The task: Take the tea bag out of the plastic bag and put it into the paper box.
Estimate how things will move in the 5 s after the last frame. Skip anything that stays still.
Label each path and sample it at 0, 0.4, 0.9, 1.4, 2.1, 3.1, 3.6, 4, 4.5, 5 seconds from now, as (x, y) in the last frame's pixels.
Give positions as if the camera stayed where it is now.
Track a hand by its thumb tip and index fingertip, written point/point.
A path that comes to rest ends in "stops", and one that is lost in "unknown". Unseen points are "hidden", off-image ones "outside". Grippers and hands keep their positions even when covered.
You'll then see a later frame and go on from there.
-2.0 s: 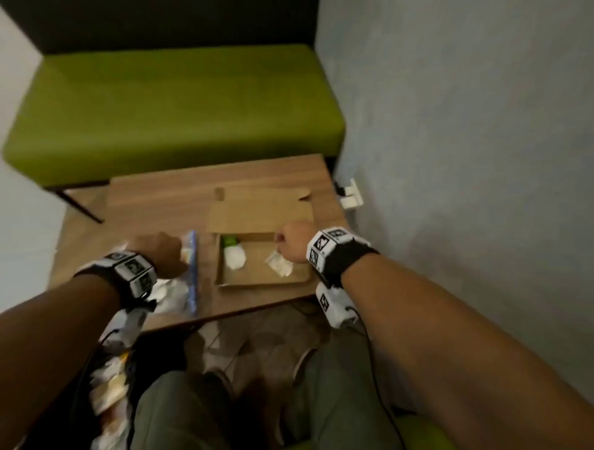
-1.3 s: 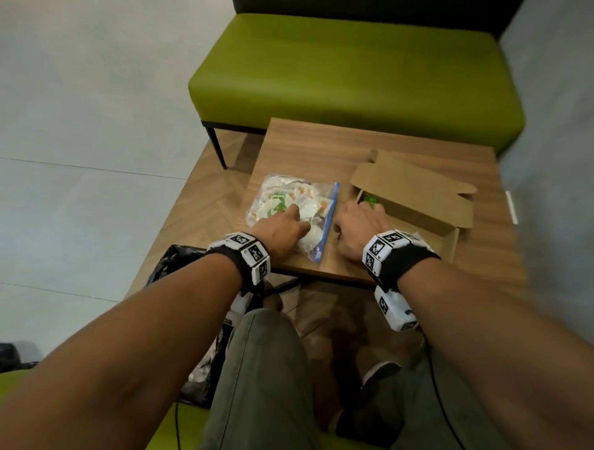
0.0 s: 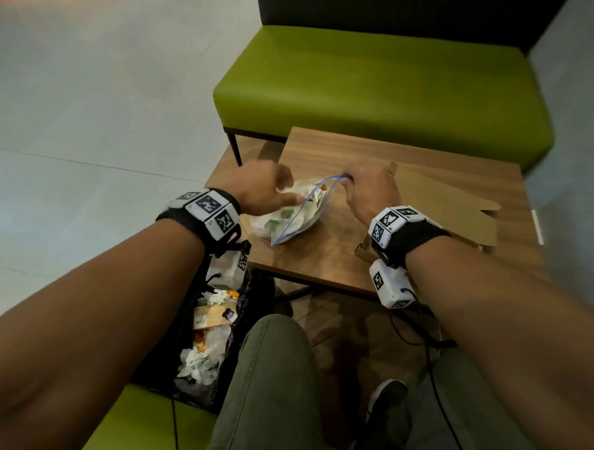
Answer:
clear zip plastic bag of tea bags: (292, 212) (310, 212) (307, 218) (305, 218) (308, 221) (306, 216) (309, 211) stops
white tea bag with green tag: (388, 231) (388, 231) (388, 231) (388, 231) (388, 231) (388, 231) (388, 231) (388, 231) (391, 238) (404, 222)
bunch of green-tagged tea bags: hidden hidden hidden hidden hidden (340, 210) (371, 199) (403, 220) (443, 229) (456, 219)
left hand: (304, 195)/(289, 189) (297, 202)/(298, 208) (278, 207)/(270, 202) (278, 222)/(268, 211) (276, 226)/(280, 226) (266, 219)/(269, 221) (362, 185)/(359, 200) (414, 201)/(412, 213) (389, 237)/(386, 230) (409, 226)/(402, 221)
right hand: (343, 176)/(344, 177) (350, 195)/(346, 186) (311, 250)/(318, 239) (317, 236)/(319, 236) (306, 246)/(310, 242) (343, 198)/(348, 202) (372, 181)/(363, 187) (419, 175)/(394, 193) (441, 196)/(430, 221) (440, 215)/(431, 223)

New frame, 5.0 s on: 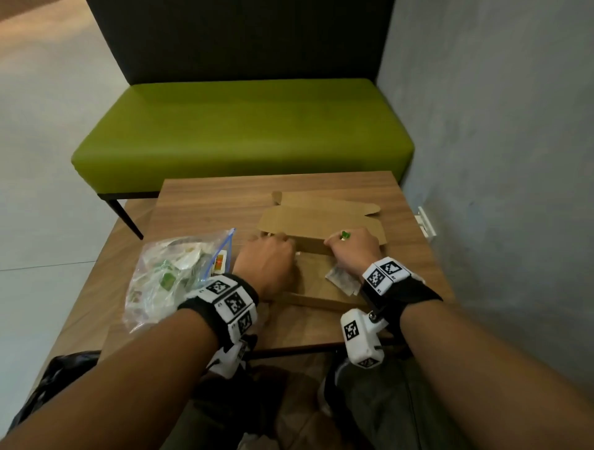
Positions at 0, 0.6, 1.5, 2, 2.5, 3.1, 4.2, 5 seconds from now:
white tea bag with green tag: (296, 254) (305, 229) (297, 215) (293, 207) (289, 237) (289, 241) (288, 246) (285, 236)
bunch of green-tagged tea bags: (344, 238) (326, 235) (321, 239) (314, 242) (328, 246) (322, 236) (309, 239) (330, 233)
left hand: (298, 259)/(291, 255) (305, 231)/(302, 226) (285, 200)/(291, 210) (281, 192)/(286, 203) (295, 217)/(291, 230) (291, 213)/(288, 227) (281, 248)/(273, 244) (282, 245)/(272, 247)
right hand: (328, 237)/(324, 247) (303, 234)/(303, 239) (296, 243)/(300, 245) (289, 242)/(289, 251) (298, 228)/(305, 233) (299, 222)/(296, 220) (291, 242)/(293, 242) (312, 239)/(320, 233)

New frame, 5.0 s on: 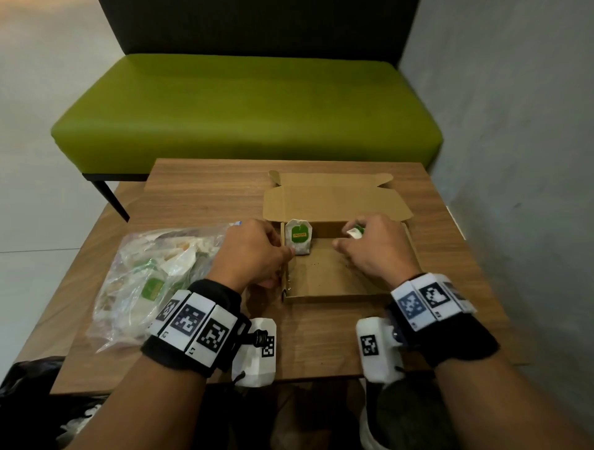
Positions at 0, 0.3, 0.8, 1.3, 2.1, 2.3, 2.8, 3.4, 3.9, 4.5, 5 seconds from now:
white tea bag with orange tag: hidden (365, 261) (324, 231) (320, 226) (348, 218) (366, 208) (384, 235) (380, 238) (388, 232) hidden hidden
bunch of green-tagged tea bags: (355, 232) (358, 235) (364, 241) (366, 237) (389, 231) (418, 229) (423, 240) (424, 241) (431, 240) (394, 237) (379, 241)
left hand: (297, 245)/(284, 246) (295, 243)/(284, 244) (311, 239)/(328, 212) (317, 211)/(321, 214) (345, 196)/(350, 206) (362, 188)/(363, 199) (370, 221)/(376, 226) (375, 222)/(373, 225) (383, 212)/(380, 200) (383, 220)/(390, 210) (329, 200)/(337, 193)
right hand: (334, 239)/(343, 231) (372, 264)/(372, 248) (329, 230)/(335, 219) (337, 205)/(338, 209) (366, 199)/(364, 204) (396, 204)/(397, 209) (402, 235)/(410, 225) (401, 236)/(408, 227) (408, 227)/(412, 227) (413, 174)/(364, 205) (369, 191)/(342, 210)

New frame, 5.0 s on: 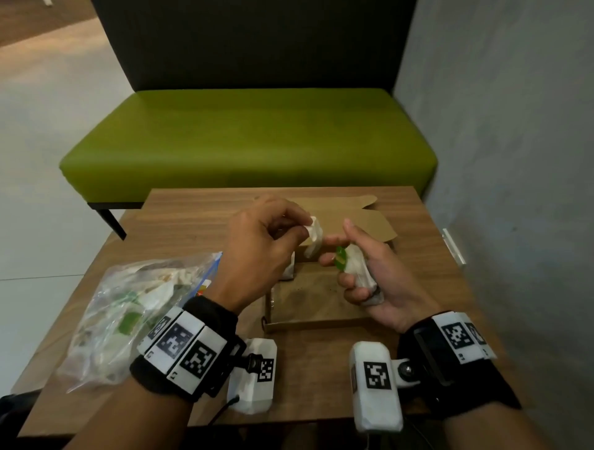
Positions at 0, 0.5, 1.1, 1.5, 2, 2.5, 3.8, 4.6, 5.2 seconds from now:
bunch of green-tagged tea bags: (358, 272) (357, 265) (345, 279) (342, 258) (336, 250) (337, 268) (331, 282) (345, 279) (343, 280)
white tea bag: (314, 238) (323, 230) (290, 214) (308, 231) (302, 238) (300, 239) (282, 264) (269, 267) (269, 267)
white tea bag with green tag: hidden hidden hidden hidden hidden hidden hidden (290, 225) (248, 198)
left hand: (305, 230)/(311, 224) (319, 225)/(323, 224) (271, 196)/(282, 203) (295, 213)/(307, 214) (293, 228)/(296, 222) (292, 223)/(286, 218) (285, 237)/(276, 230) (278, 215)/(277, 220) (227, 190)/(232, 196)
right hand: (344, 221)/(321, 240) (329, 234)/(333, 234) (314, 247)/(312, 265) (309, 237)/(312, 242) (301, 252)/(312, 241) (310, 242)/(307, 251) (320, 262)/(306, 250) (319, 231)/(325, 241) (314, 232)/(310, 244)

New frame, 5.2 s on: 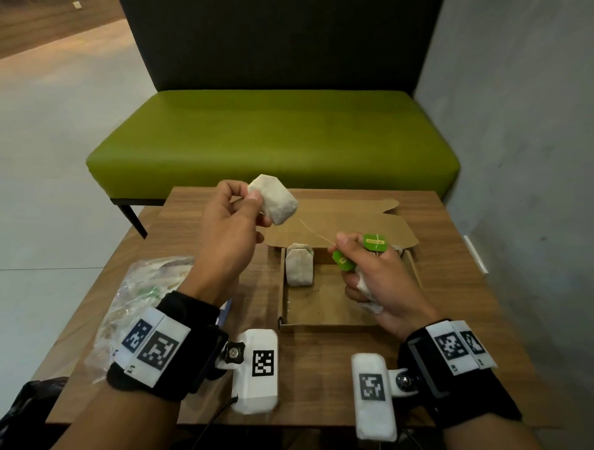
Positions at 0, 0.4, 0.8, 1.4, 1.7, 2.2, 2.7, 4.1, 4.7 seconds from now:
bunch of green-tagged tea bags: (368, 286) (369, 283) (347, 273) (333, 262) (346, 259) (369, 278) (370, 279) (361, 283) (352, 283)
white tea bag with green tag: (274, 199) (274, 196) (307, 203) (288, 221) (295, 234) (308, 256) (308, 252) (309, 245) (314, 245)
left hand: (253, 190)/(258, 196) (253, 183)/(259, 189) (287, 188)/(289, 198) (278, 209)/(278, 214) (313, 247)/(320, 244) (314, 252)/(309, 251) (312, 253)/(315, 237) (310, 237)/(307, 225) (312, 225)/(311, 231)
right hand: (339, 235)/(334, 248) (355, 242)/(339, 238) (311, 251)/(304, 237) (305, 259)/(294, 253) (316, 247)/(310, 250) (339, 232)/(331, 228) (341, 232)/(331, 227) (330, 239)/(325, 233) (326, 232)/(324, 239)

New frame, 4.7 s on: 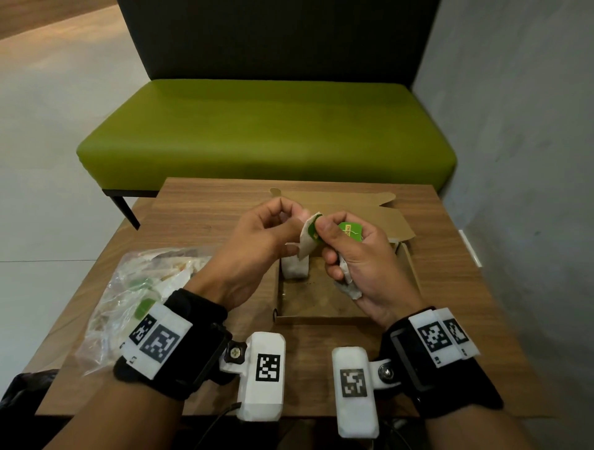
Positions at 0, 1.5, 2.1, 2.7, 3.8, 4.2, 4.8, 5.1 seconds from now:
bunch of green-tagged tea bags: (348, 275) (348, 277) (359, 276) (345, 247) (346, 306) (352, 292) (345, 272) (346, 274)
white tea bag with green tag: (310, 236) hidden (288, 274) stops
white tea bag with green tag: hidden hidden (314, 236) (304, 238) (292, 227) (290, 253) (296, 252) (297, 246)
left hand: (308, 215)/(307, 221) (355, 246)/(332, 245) (306, 240)/(309, 216) (304, 216)/(309, 221) (290, 203)/(299, 220) (302, 238)/(291, 249) (292, 228)/(292, 249) (300, 240)/(299, 244)
right hand: (322, 223)/(320, 230) (369, 210)/(327, 243) (346, 221)/(349, 233) (307, 230)/(303, 233) (304, 240)/(299, 265) (316, 240)/(301, 240) (305, 237)/(309, 230) (306, 241)/(302, 243)

